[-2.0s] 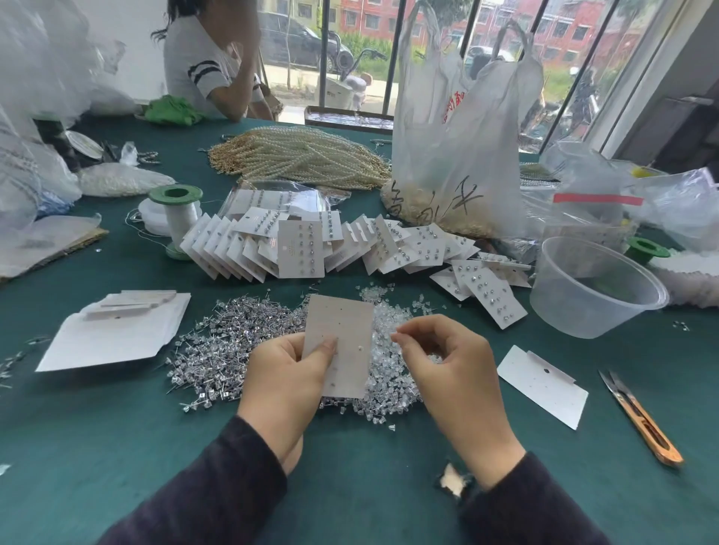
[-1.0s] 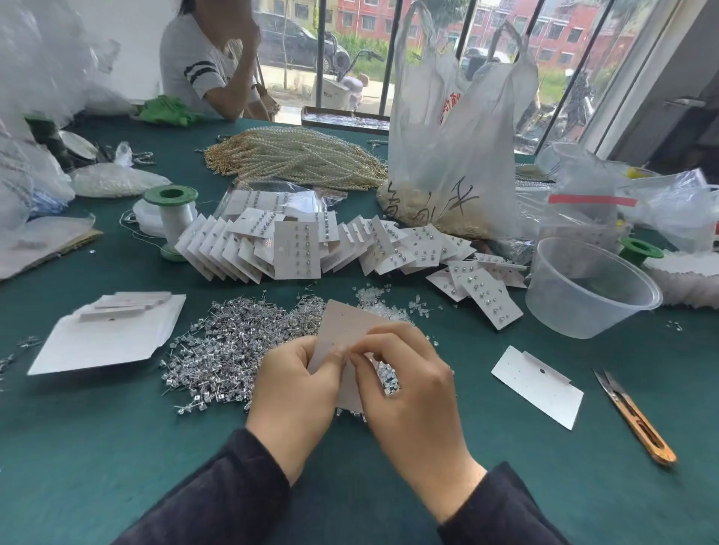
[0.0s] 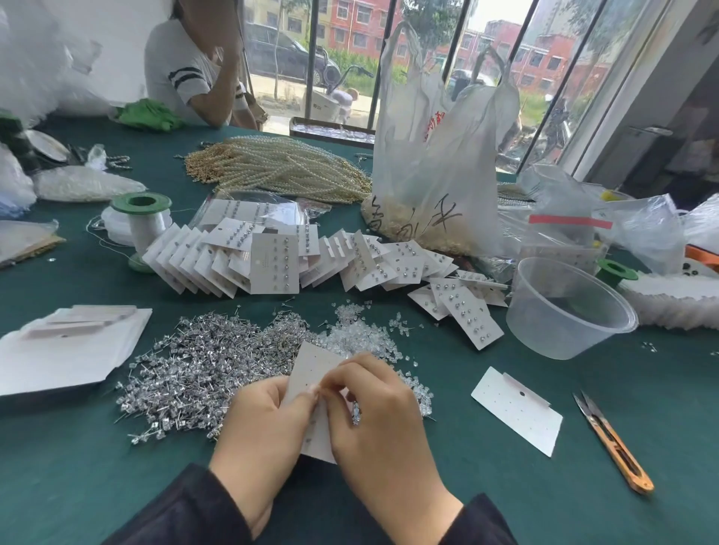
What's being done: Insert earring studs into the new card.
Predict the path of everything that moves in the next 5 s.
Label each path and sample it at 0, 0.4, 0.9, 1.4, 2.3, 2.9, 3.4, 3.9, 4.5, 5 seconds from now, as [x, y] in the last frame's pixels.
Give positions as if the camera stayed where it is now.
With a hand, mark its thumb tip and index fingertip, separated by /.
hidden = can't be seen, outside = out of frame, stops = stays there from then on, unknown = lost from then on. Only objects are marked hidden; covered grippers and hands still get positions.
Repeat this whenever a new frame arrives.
white earring display card: [318, 399] [317, 400] [318, 404] [319, 406] [363, 361] [387, 352] [399, 357] [372, 379] [372, 369] [280, 327]
left hand: [316, 383]/[327, 398] [315, 384]/[330, 393] [318, 392]/[326, 401] [319, 387]/[327, 404] [336, 345]/[355, 354] [299, 369]/[293, 360] [302, 344]/[295, 354] [340, 342]/[337, 346] [352, 386]/[345, 347] [295, 339]/[296, 343]
right hand: [328, 383]/[322, 391] [326, 385]/[319, 394] [326, 392]/[321, 397] [326, 393]/[325, 404] [378, 353]/[373, 355] [393, 345]/[387, 347] [405, 364]/[376, 332] [364, 362]/[324, 336] [357, 368]/[335, 347] [354, 390]/[351, 375]

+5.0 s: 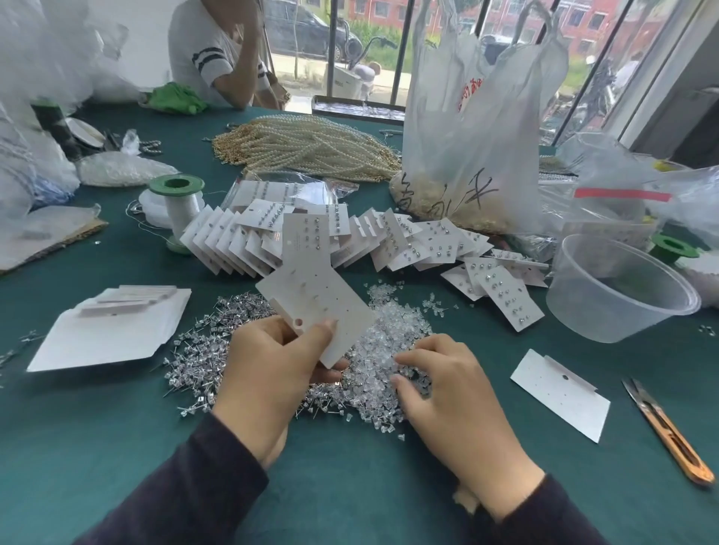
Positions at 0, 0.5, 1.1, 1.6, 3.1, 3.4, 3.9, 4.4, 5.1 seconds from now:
white earring display card: [317, 307] [318, 322] [326, 327] [317, 327] [335, 338] [340, 340] [342, 344] [346, 338] [355, 346]
left hand: [332, 319]/[333, 323] [335, 334]/[332, 340] [342, 343]/[341, 350] [333, 341]/[329, 345] [347, 351]/[350, 356] [351, 353]/[356, 360] [351, 357]/[363, 369] [358, 365]/[368, 372] [370, 364]/[361, 375]
right hand: [390, 370]/[387, 356] [408, 365]/[403, 369] [395, 364]/[389, 346] [392, 362]/[388, 356] [368, 352]/[369, 354] [363, 362]/[356, 363] [365, 366]/[354, 366] [367, 363]/[364, 367] [372, 371]/[366, 375]

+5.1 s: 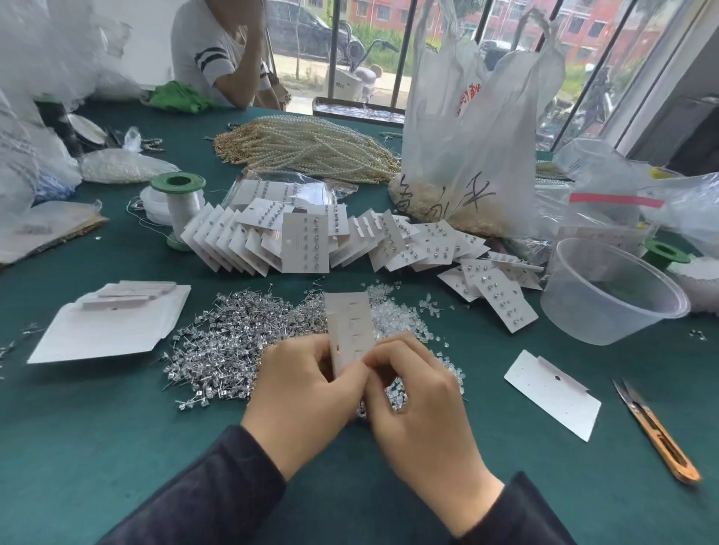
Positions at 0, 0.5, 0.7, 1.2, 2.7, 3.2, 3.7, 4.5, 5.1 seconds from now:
white earring display card: [352, 343] [424, 303] [421, 316] [409, 326] [367, 351] [361, 354] [363, 345] [381, 301] [343, 306]
left hand: [366, 361]/[357, 371] [317, 344]/[315, 328] [315, 337]/[313, 339] [322, 315]/[311, 337] [388, 353]/[399, 346] [384, 348]/[400, 339] [379, 343]/[391, 331] [354, 319]/[367, 311] [308, 324]/[315, 317]
right hand: [368, 368]/[362, 372] [411, 329]/[416, 322] [424, 331]/[407, 313] [419, 338]/[389, 311] [373, 358]/[351, 344] [371, 363]/[350, 342] [372, 365]/[349, 346] [365, 353]/[345, 339] [386, 349]/[381, 349]

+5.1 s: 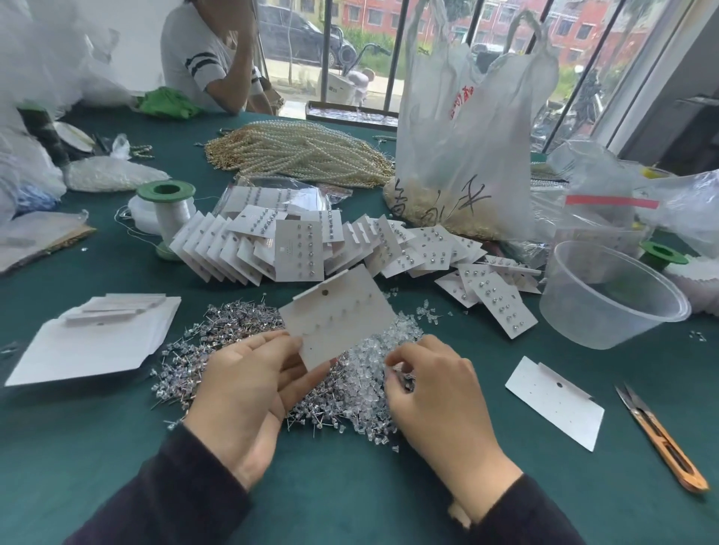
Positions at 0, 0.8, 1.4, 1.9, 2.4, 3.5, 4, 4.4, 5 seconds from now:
white earring display card: [338, 317] [363, 338] [375, 360] [372, 372] [373, 377] [373, 381] [371, 384] [379, 368] [442, 334]
left hand: [303, 336]/[310, 329] [332, 359]/[336, 359] [350, 378]/[349, 381] [347, 371]/[352, 375] [348, 373]/[356, 385] [349, 375]/[360, 391] [349, 375]/[360, 386] [349, 374]/[363, 382] [320, 343]/[312, 318]
right hand: [383, 360]/[379, 360] [435, 342]/[430, 337] [412, 339]/[410, 335] [364, 369]/[362, 376] [363, 368]/[360, 376] [361, 376]/[359, 382] [360, 375]/[358, 388] [368, 360]/[365, 376] [451, 322]/[450, 319]

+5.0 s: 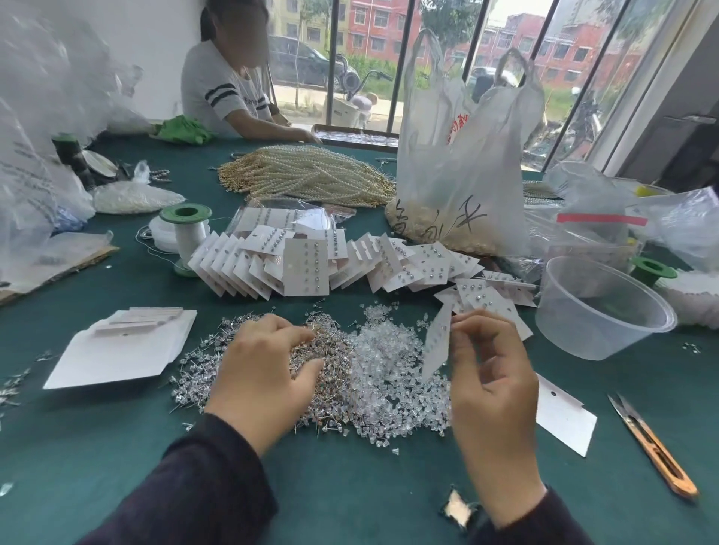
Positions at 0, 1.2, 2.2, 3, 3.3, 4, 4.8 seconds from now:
white earring display card: [437, 342] [400, 368] [396, 372] [353, 326] [345, 338] [346, 344] [354, 340]
left hand: [326, 352]/[318, 329] [245, 358]/[252, 338] [270, 338]/[248, 346] [296, 317]/[294, 316] [300, 324]/[299, 322] [294, 335]/[296, 333] [304, 347]/[310, 333]
right hand: [445, 330]/[443, 327] [421, 345]/[395, 330] [420, 342]/[400, 328] [372, 336]/[370, 324] [359, 346]/[356, 333] [357, 357]/[352, 340] [370, 339]/[349, 333]

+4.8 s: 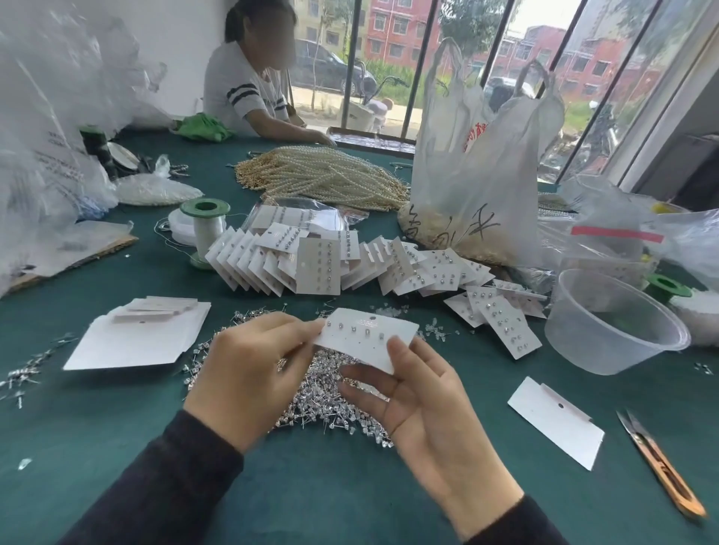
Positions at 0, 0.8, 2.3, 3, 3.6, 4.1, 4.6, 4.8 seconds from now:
white earring display card: [366, 339] [311, 307] [355, 336] stops
left hand: [316, 344]/[322, 330] [299, 345]/[303, 348] [337, 359]/[349, 374] [333, 362]/[343, 379] [333, 363]/[346, 374] [335, 359]/[343, 375] [330, 366]/[336, 384] [330, 365]/[333, 387]
right hand: [384, 339]/[362, 332] [395, 352]/[387, 353] [352, 363]/[350, 365] [346, 368]/[337, 371] [344, 362]/[336, 372] [340, 371]/[341, 375] [339, 376]/[339, 382] [341, 375]/[337, 381]

